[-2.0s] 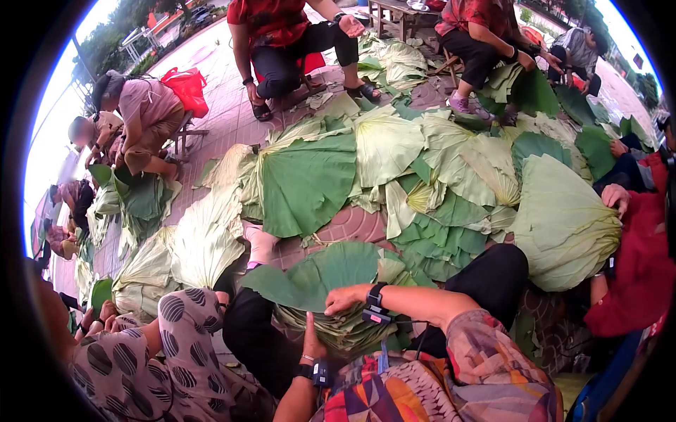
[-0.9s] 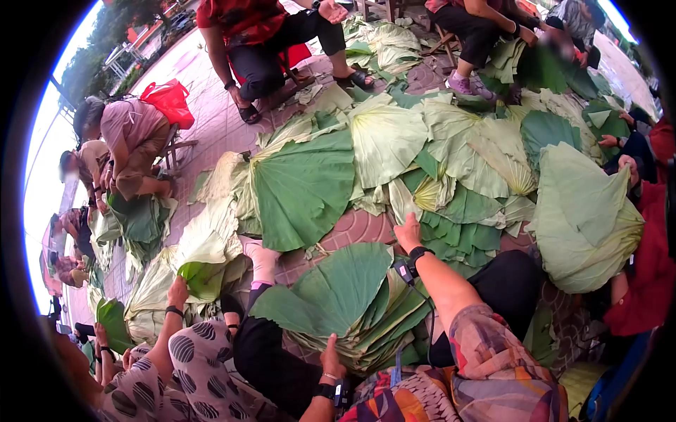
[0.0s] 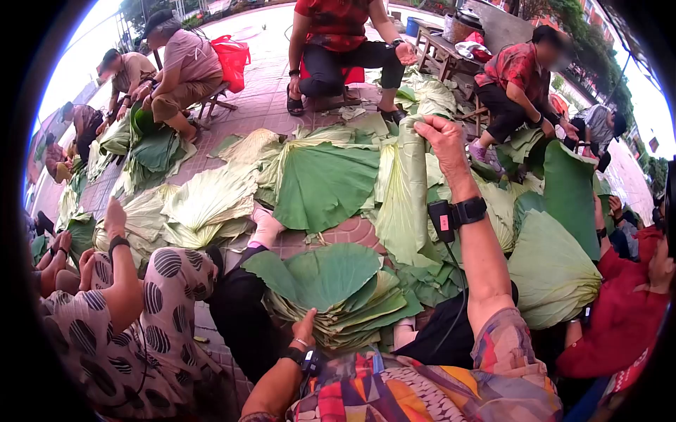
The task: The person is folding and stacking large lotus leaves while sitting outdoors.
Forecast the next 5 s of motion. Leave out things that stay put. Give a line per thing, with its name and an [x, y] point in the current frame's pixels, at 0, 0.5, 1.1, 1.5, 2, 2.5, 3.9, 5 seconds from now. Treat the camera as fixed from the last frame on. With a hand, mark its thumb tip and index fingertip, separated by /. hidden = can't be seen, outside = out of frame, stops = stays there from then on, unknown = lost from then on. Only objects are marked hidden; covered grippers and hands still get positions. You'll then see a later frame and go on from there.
stack of folded lotus leaves: [333, 299] [328, 306] [322, 310] [322, 307] [328, 293] [334, 293] [327, 298] [336, 299]
folded lotus leaf: [407, 195] [341, 232] [364, 256] [364, 247] [387, 168] [398, 188] [374, 258] [366, 148]
right hand: [418, 122]/[414, 118] [375, 283]/[371, 282] [338, 299]/[340, 290] [351, 271]/[349, 270] [412, 146]/[412, 138] [412, 178]/[414, 164] [360, 232]/[359, 223] [415, 184]/[414, 184]

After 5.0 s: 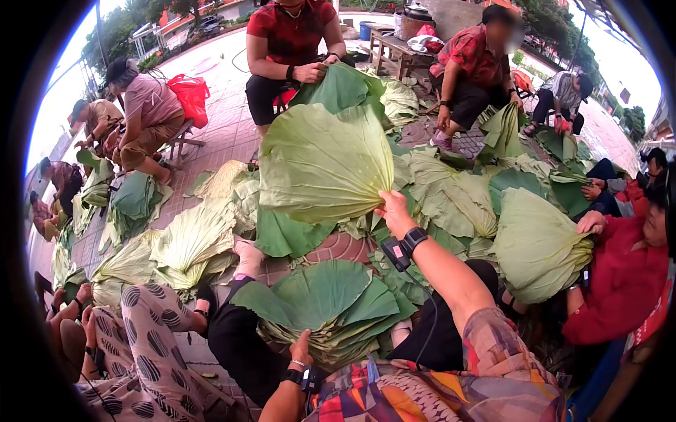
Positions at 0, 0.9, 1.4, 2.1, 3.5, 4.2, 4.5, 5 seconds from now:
stack of folded lotus leaves: [330, 314] [327, 313] [326, 315] [316, 329] [321, 324] [321, 324] [329, 318] [329, 318]
folded lotus leaf: [325, 164] [348, 167] [367, 214] [357, 222] hidden hidden hidden hidden
folded lotus leaf: [312, 292] [307, 293] [305, 294] [298, 299] [353, 230] [353, 230] [353, 230] hidden
folded lotus leaf: hidden hidden hidden hidden [308, 298] [292, 292] [279, 213] [374, 209]
right hand: [381, 188]/[380, 189] [377, 177]/[377, 178] [375, 249]/[383, 248] [319, 323]/[316, 318] [326, 299]/[325, 289] [324, 275]/[319, 272] [342, 207]/[335, 204] [381, 245]/[390, 235]

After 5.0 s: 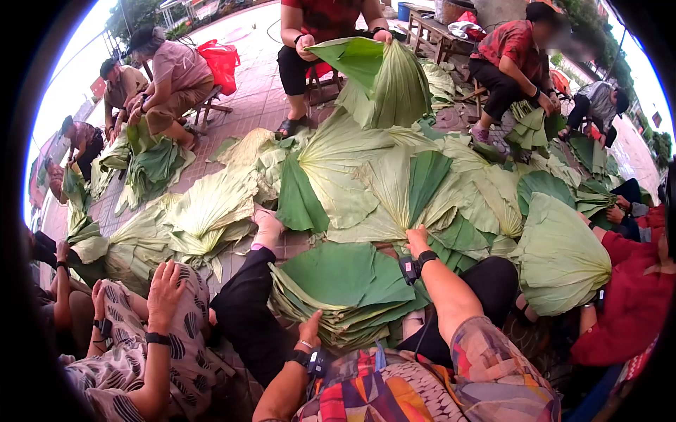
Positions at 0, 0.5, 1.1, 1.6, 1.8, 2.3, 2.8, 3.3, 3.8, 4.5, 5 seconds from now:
stack of folded lotus leaves: [343, 299] [332, 312] [336, 305] [341, 301] [343, 300] [334, 306] [336, 306] [337, 307] [341, 302] [339, 300] [333, 312]
folded lotus leaf: [404, 192] [422, 191] [422, 191] [422, 191] [422, 191] [422, 191] [422, 191] [422, 191] [422, 191] hidden hidden
folded lotus leaf: [333, 272] [317, 285] [327, 273] [338, 159] [362, 174] [371, 220] [371, 220] [371, 220] hidden hidden hidden
folded lotus leaf: hidden hidden hidden hidden [343, 277] [332, 278] [337, 274] [345, 269] [329, 206] [390, 199] [390, 199]
right hand: [406, 229]/[416, 221] [331, 306]/[330, 296] [346, 279]/[340, 276] [391, 192]/[385, 188] [406, 213]/[410, 205] [342, 275]/[342, 267] [336, 307]/[332, 298] [338, 306]/[336, 302] [376, 186]/[371, 177] [377, 232]/[377, 227] [340, 314]/[332, 305]

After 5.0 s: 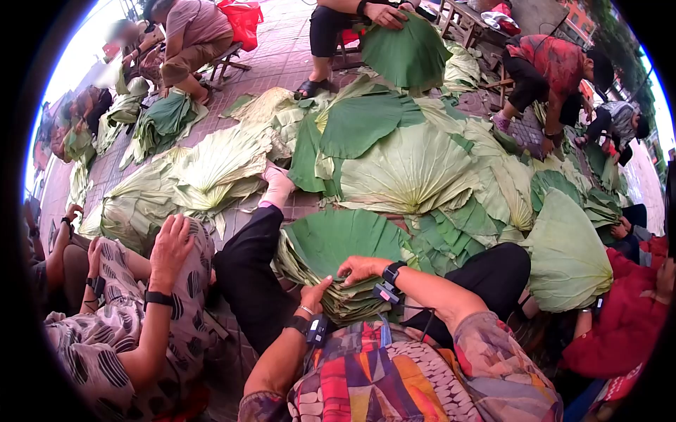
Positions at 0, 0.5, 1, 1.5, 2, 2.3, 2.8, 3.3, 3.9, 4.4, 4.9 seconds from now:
stack of folded lotus leaves: [338, 280] [344, 271] [343, 271] [342, 271] [340, 278] [341, 275] [352, 266] [345, 266] [342, 276] [344, 276] [349, 266]
folded lotus leaf: [343, 241] [338, 183] [410, 159] [411, 172] [411, 172] [411, 172] [411, 172] hidden hidden hidden hidden
folded lotus leaf: hidden [340, 250] [340, 247] [340, 245] [343, 242] [337, 232] [396, 104] [420, 171] stops
folded lotus leaf: hidden hidden hidden hidden hidden hidden [349, 247] [343, 247] [346, 242] [340, 237] [371, 135]
right hand: [346, 282]/[339, 272] [366, 187]/[356, 184] [421, 186]/[424, 184] [351, 241]/[348, 231] [348, 270]/[339, 266] [354, 230]/[342, 225] [427, 149]/[427, 141] [381, 211]/[384, 205] [339, 288]/[336, 271] [346, 250]/[346, 248] [412, 150]/[409, 140]

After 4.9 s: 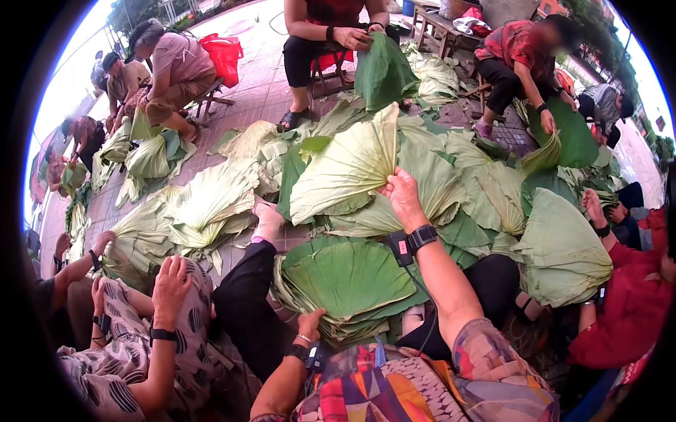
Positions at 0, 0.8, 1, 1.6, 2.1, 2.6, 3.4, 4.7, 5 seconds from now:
folded lotus leaf: [346, 167] [392, 201] [392, 201] [392, 201] hidden hidden hidden hidden hidden
folded lotus leaf: [346, 277] [341, 271] [341, 271] [326, 268] [369, 175] [394, 190] [394, 190] hidden hidden
folded lotus leaf: hidden hidden hidden hidden [346, 273] [336, 273] [334, 265] [391, 196] [391, 196]
right hand: [389, 175]/[385, 166] [334, 317]/[327, 299] [345, 317]/[331, 301] [337, 256]/[333, 255] [433, 179]/[433, 173] [356, 258]/[357, 250] [337, 284]/[327, 282] [333, 299]/[329, 287] [336, 316]/[326, 302]

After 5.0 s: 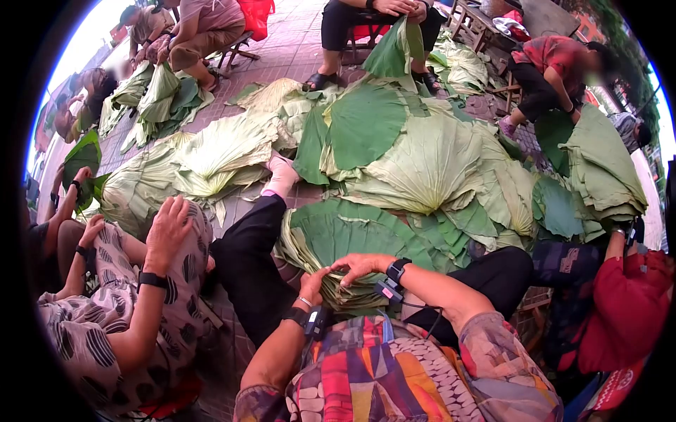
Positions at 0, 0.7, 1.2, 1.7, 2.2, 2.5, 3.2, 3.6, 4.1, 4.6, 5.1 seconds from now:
stack of folded lotus leaves: [343, 264] [348, 262] [353, 256] [351, 253] [354, 249] [354, 251] [346, 264] [342, 260] [352, 260] [344, 261] [344, 268]
folded lotus leaf: [346, 232] [352, 209] [418, 145] [427, 163] [427, 163] [427, 163] [427, 163] [427, 163] hidden hidden hidden
folded lotus leaf: hidden [338, 251] [358, 240] [355, 241] [362, 236] [361, 233] [349, 235] [353, 182] [421, 150] [415, 166] [415, 166]
folded lotus leaf: hidden hidden hidden hidden hidden hidden hidden [344, 252] [364, 247] [355, 246] [352, 236]
right hand: [342, 283]/[332, 267] [374, 186]/[367, 184] [428, 188]/[434, 183] [400, 211]/[412, 206] [325, 284]/[321, 265] [330, 284]/[324, 264] [345, 260]/[340, 257] [387, 171]/[376, 165] [442, 185]/[452, 180] [347, 253]/[343, 238] [356, 264]/[343, 256]

